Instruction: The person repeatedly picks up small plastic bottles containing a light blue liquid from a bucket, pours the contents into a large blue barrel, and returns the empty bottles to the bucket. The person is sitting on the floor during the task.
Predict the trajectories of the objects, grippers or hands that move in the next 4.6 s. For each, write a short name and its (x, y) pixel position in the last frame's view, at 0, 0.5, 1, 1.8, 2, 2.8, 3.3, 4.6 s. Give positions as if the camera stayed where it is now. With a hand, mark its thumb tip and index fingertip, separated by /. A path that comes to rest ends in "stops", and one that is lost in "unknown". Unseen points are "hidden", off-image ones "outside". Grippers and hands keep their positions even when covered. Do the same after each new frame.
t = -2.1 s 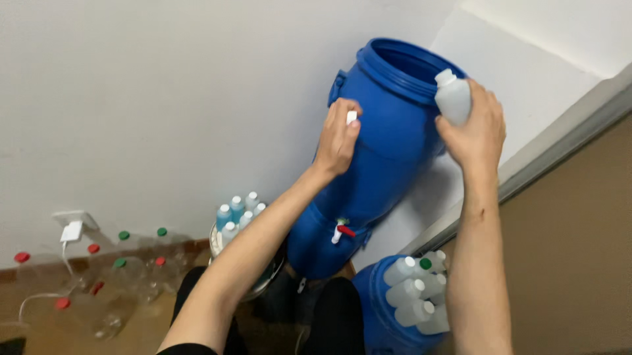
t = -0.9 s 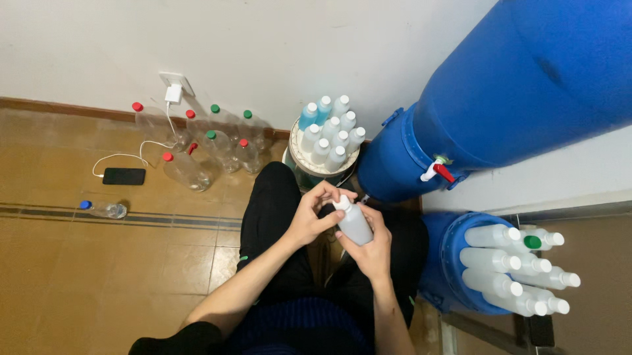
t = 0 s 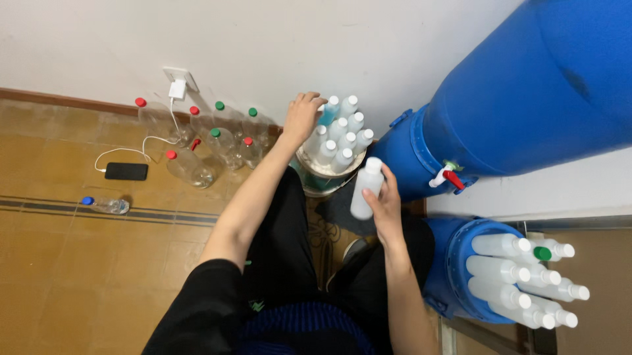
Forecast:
small translucent plastic bottle: (366, 190) (334, 104) (311, 121) (319, 122) stops
small translucent plastic bottle: (316, 116) (306, 122) (273, 145) (327, 184) (351, 206) (410, 234) (529, 203) outside
white bottle cap: (373, 165) (348, 92) (338, 100) (323, 113) stops
white bottle cap: (321, 106) (301, 112) (255, 142) (312, 178) (344, 197) (438, 231) outside outside
left hand: (322, 117)/(328, 108) (305, 117)/(306, 108) (263, 150)/(260, 138) (319, 183)/(323, 169) (348, 201)/(345, 186) (434, 227)/(422, 209) outside outside
right hand: (366, 189)/(379, 168) (331, 110)/(343, 87) (315, 123)/(310, 110) (328, 190)/(329, 169) (335, 219)/(342, 198) (380, 233)/(400, 214) (475, 191)/(501, 176) outside

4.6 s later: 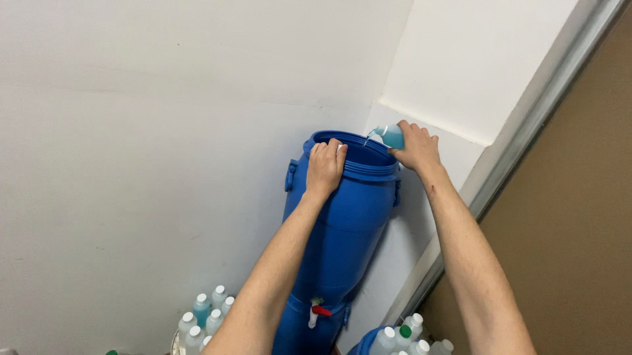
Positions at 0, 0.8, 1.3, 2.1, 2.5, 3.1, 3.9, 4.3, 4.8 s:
right hand: (392, 150)/(399, 132) (396, 149)/(399, 130) (402, 149)/(402, 129) (402, 148)/(401, 129) (403, 147)/(401, 131) (412, 146)/(399, 127) (411, 143)/(396, 125) (402, 141)/(386, 135) (385, 140)/(377, 139)

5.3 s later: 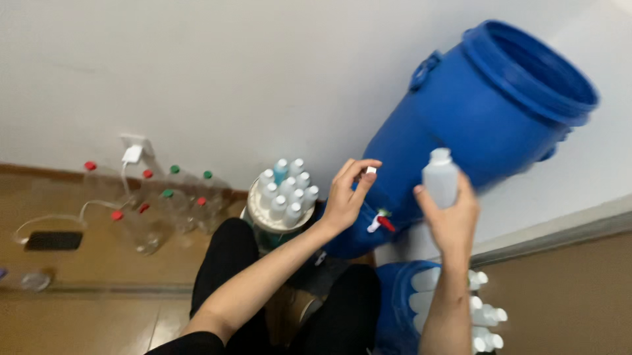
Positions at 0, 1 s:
small translucent plastic bottle: (440, 180) (316, 274)
white bottle cap: (370, 171) (311, 251)
left hand: (374, 172)/(380, 163) (315, 258)/(311, 246)
right hand: (416, 187)/(445, 169) (298, 283)/(320, 262)

